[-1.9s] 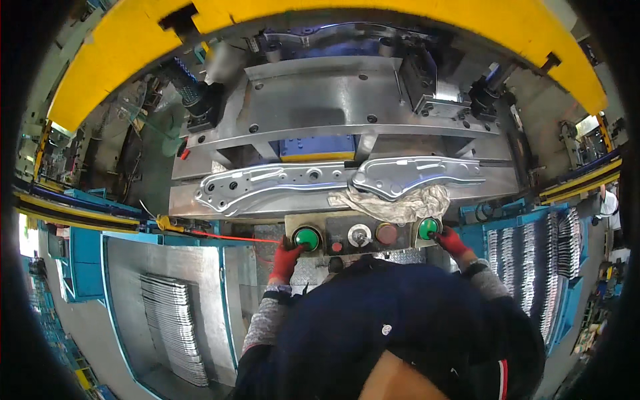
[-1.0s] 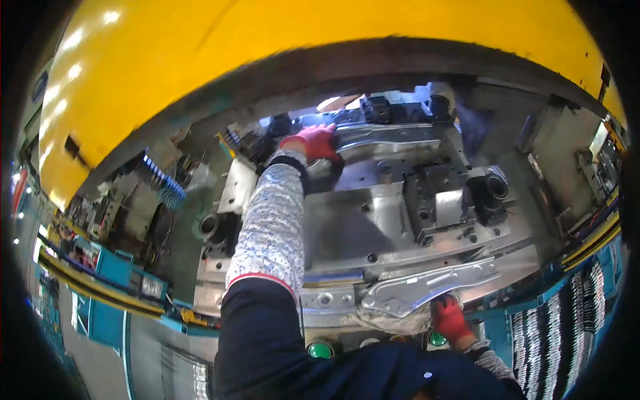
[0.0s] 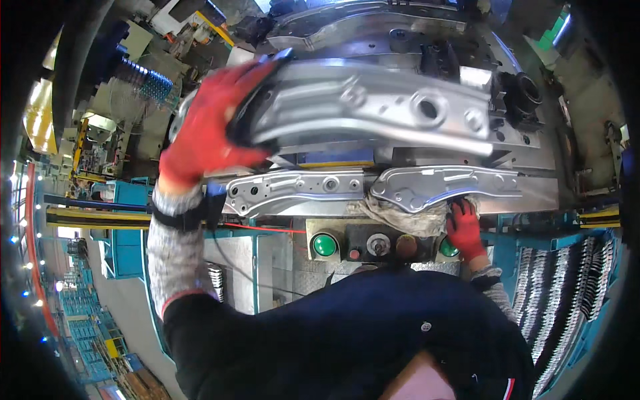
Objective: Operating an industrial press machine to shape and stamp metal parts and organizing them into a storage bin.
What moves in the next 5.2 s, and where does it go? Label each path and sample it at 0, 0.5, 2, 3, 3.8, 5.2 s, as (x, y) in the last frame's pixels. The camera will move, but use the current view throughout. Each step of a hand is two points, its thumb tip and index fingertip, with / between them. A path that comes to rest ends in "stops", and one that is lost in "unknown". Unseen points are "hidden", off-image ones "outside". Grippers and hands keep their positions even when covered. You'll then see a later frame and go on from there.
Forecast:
stamped metal bracket: (335, 102) (288, 184) (294, 183) stops
stamped metal bracket: (442, 184) (439, 183) (346, 13) (359, 15) stops
left hand: (268, 149)/(274, 61) (259, 212)/(260, 169) (297, 125)/(277, 93) (259, 164)/(242, 142) (338, 240)/(325, 231) (317, 58)/(300, 22)
right hand: (450, 221)/(454, 203) (454, 205)/(453, 161) (371, 28)/outside (424, 172)/(409, 143) (465, 218)/(465, 220) (449, 219)/(440, 207)

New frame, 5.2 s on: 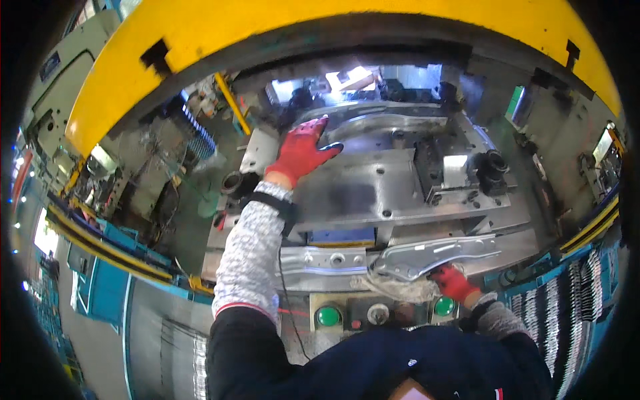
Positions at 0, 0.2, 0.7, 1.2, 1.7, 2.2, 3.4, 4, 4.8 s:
stamped metal bracket: (372, 114) (384, 112) (382, 104) (349, 145) (292, 260) (298, 258) stops
left hand: (337, 151)/(326, 118) (355, 138)/(348, 102) (357, 112)/(360, 85) (303, 186)/(303, 128) (270, 284)/(272, 245) (284, 276)/(279, 246) (363, 187)/(359, 170) (312, 198)/(294, 175) (309, 199)/(293, 175)
right hand: (440, 287)/(431, 278) (436, 290)/(428, 281) (432, 292)/(426, 283) (439, 287)/(433, 277) (447, 276)/(445, 262) (398, 209)/(407, 189) (371, 173)/(369, 157) (309, 98)/(313, 95) (340, 123)/(342, 114)

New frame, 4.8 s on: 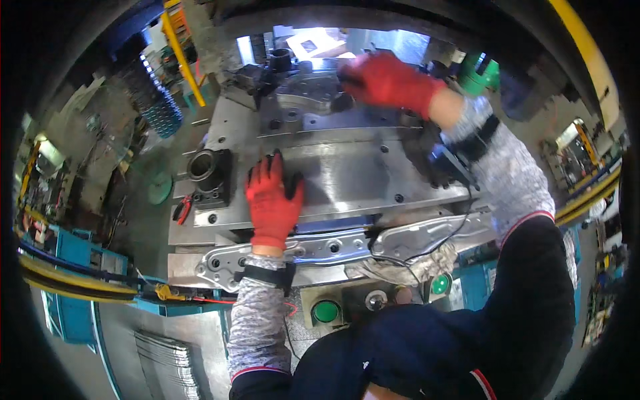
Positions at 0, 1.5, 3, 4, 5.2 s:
stamped metal bracket: (430, 235) (438, 234) (351, 83) stops
left hand: (299, 182)/(278, 153) (293, 183)/(273, 156) (285, 194)/(272, 167) (315, 307)/(302, 299) (341, 129)/(332, 88)
right hand: (347, 90)/(347, 79) (463, 254)/(461, 205) (356, 185)/(347, 165) (434, 274)/(432, 271) (433, 264)/(433, 253)

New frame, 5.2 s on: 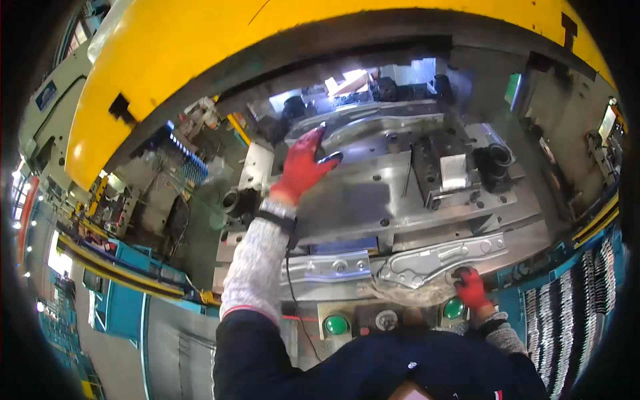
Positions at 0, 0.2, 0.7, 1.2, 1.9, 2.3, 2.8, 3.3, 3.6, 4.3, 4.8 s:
stamped metal bracket: (362, 115) (375, 116) (374, 104) (334, 178) (301, 267) stops
stamped metal bracket: (440, 259) (440, 259) (440, 259) (440, 259) (441, 259) (441, 261) (342, 118) (353, 118) (335, 125) (361, 116) (361, 116)
left hand: (333, 166)/(320, 133) (347, 141)/(337, 107) (341, 116)/(341, 82) (286, 220)/(279, 163) (281, 291)/(281, 255) (283, 292)/(279, 259) (317, 222)/(306, 196) (325, 219)/(312, 192) (312, 223)/(296, 199) (300, 318)/(287, 308) (343, 322)/(330, 315)
right hand: (455, 286)/(455, 275) (456, 289)/(455, 278) (456, 288)/(455, 278) (460, 284)/(465, 264) (455, 273)/(441, 240) (462, 283)/(448, 233) (365, 134)/(340, 100) (354, 115)/(351, 101) (332, 121)/(338, 112) (501, 277)/(498, 271) (470, 302)/(471, 297)

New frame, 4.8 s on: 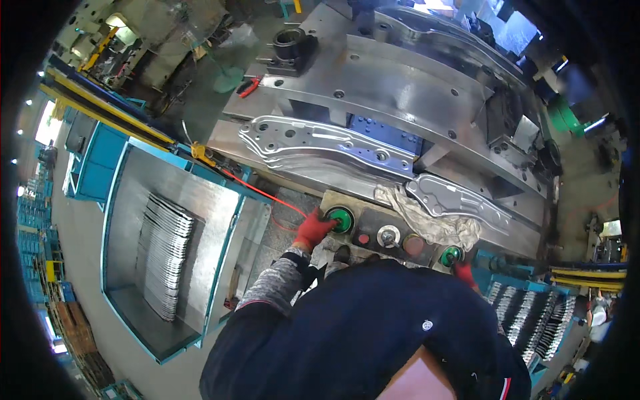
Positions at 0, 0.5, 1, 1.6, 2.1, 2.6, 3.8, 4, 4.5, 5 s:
stamped metal bracket: (455, 35) (455, 35) (455, 35) (455, 35) (455, 35) (463, 46) (330, 141) (325, 141) (334, 147) (332, 143)
left hand: (336, 222)/(323, 209) (338, 223)/(320, 206) (276, 187)/(265, 174) (237, 129)/(239, 125) (423, 52)/(428, 16) (432, 47)/(443, 20) (285, 167)/(302, 108) (285, 161)/(302, 114) (292, 157)/(309, 121) (405, 210)/(407, 196)
right hand: (451, 261)/(453, 257) (451, 256)/(453, 253) (473, 256)/(479, 248) (402, 173)/(405, 163) (452, 235)/(466, 205) (449, 229)/(458, 209) (460, 225)/(469, 195) (461, 225)/(470, 198) (468, 228)/(473, 213) (493, 223)/(504, 212)

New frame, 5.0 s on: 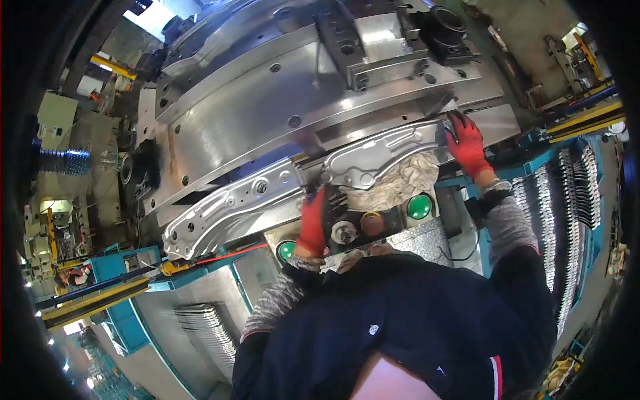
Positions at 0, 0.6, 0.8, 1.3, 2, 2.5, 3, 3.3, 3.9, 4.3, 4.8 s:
stamped metal bracket: (385, 151) (391, 144) (384, 141) (379, 160) (234, 11) (238, 22) (242, 14) (242, 14) (242, 14) hidden hidden
left hand: (336, 202)/(331, 185) (319, 182)/(323, 171) (343, 187)/(347, 167) (318, 195)/(322, 169) (224, 133)/(197, 114) (226, 138)/(199, 116) (209, 155)/(186, 132) (243, 265)/(231, 252) (302, 246)/(288, 239) (302, 248)/(286, 240) (300, 254)/(281, 236)
right hand: (447, 134)/(452, 114) (462, 123)/(466, 117) (470, 126)/(473, 114) (430, 189)/(422, 121) (271, 13)/outside (221, 23)/(230, 9) (237, 104)/(217, 85) (456, 171)/(455, 158) (434, 194)/(434, 187) (437, 192)/(436, 187) (435, 193)/(442, 175)

